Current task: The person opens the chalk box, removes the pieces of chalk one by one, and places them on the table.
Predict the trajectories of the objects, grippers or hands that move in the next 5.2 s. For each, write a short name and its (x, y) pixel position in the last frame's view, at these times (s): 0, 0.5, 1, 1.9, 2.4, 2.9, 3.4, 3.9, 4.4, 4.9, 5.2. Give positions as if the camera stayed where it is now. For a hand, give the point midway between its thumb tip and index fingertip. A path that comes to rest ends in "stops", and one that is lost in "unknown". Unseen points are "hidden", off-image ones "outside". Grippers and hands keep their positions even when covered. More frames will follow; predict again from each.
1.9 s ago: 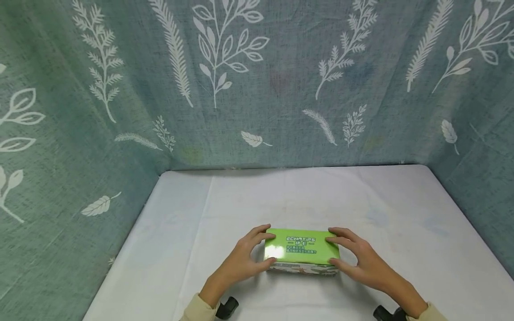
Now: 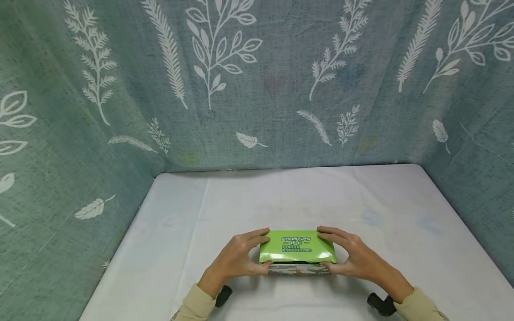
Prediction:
left hand: (261, 250) (262, 250) (260, 249) (261, 253) (262, 249) (261, 246) (258, 243) (251, 241) (259, 234) (267, 243) (266, 241)
right hand: (310, 247) (308, 247) (310, 250) (307, 251) (307, 251) (309, 250) (311, 243) (320, 236) (310, 234) (303, 241) (307, 240)

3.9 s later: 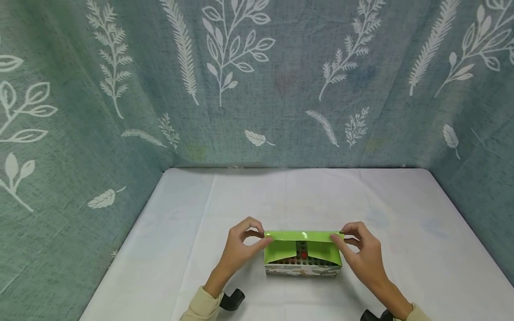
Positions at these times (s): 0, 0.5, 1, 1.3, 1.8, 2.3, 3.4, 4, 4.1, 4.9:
left hand: (258, 237) (266, 231) (274, 240) (272, 238) (265, 234) (257, 233) (256, 247) (266, 244) (265, 243) (271, 248)
right hand: (327, 235) (316, 233) (309, 240) (313, 238) (318, 235) (329, 232) (334, 246) (323, 244) (320, 244) (313, 257)

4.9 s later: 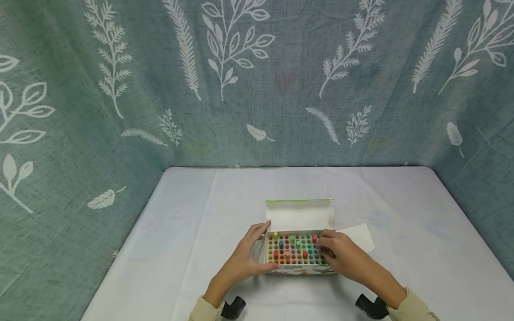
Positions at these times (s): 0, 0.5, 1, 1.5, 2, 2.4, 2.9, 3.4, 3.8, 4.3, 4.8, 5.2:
green cardboard chalk box: (302, 251) (303, 252) (306, 256) (308, 255) (308, 253) (310, 255) stops
purple chalk stick: (322, 250) (322, 249) (334, 244) (346, 220) (356, 210) (362, 208) (370, 210) (369, 212) (369, 213) (367, 211) (369, 213) (370, 216)
right hand: (307, 252) (309, 251) (327, 241) (348, 219) (358, 210) (363, 207) stops

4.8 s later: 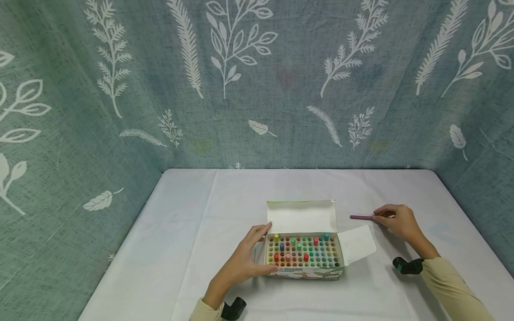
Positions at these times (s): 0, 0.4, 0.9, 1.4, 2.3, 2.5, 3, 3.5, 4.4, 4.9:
right hand: (364, 215) (364, 212) (359, 212) (355, 213) (332, 229) (326, 233) (319, 240) stops

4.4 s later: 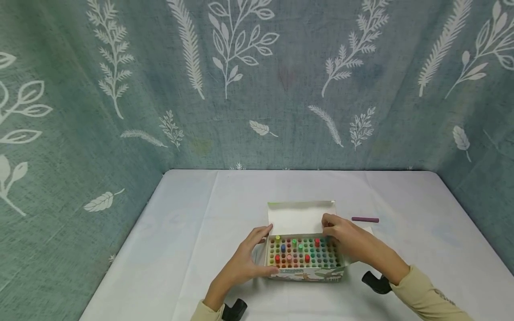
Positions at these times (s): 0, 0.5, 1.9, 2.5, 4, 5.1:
teal chalk stick: (328, 237) (330, 235) (339, 224) (354, 214) (367, 224) (365, 226)
right hand: (316, 238) (317, 237) (334, 223) (356, 213) (369, 222) (368, 226)

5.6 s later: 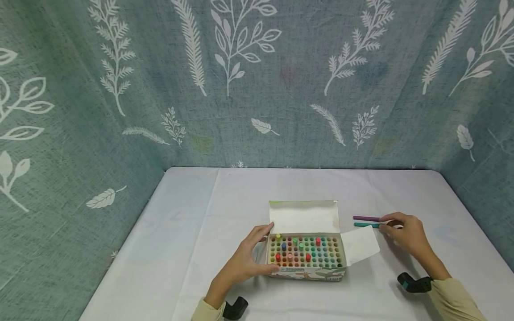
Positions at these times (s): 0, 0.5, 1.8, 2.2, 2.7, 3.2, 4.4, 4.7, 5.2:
red chalk stick: (318, 241) (318, 241) (318, 241) (319, 242) (318, 242) (319, 241) (343, 221) (352, 218) (363, 217)
right hand: (371, 223) (366, 216) (315, 238) (306, 245) (305, 245) (306, 244) (344, 220) (355, 218) (367, 216)

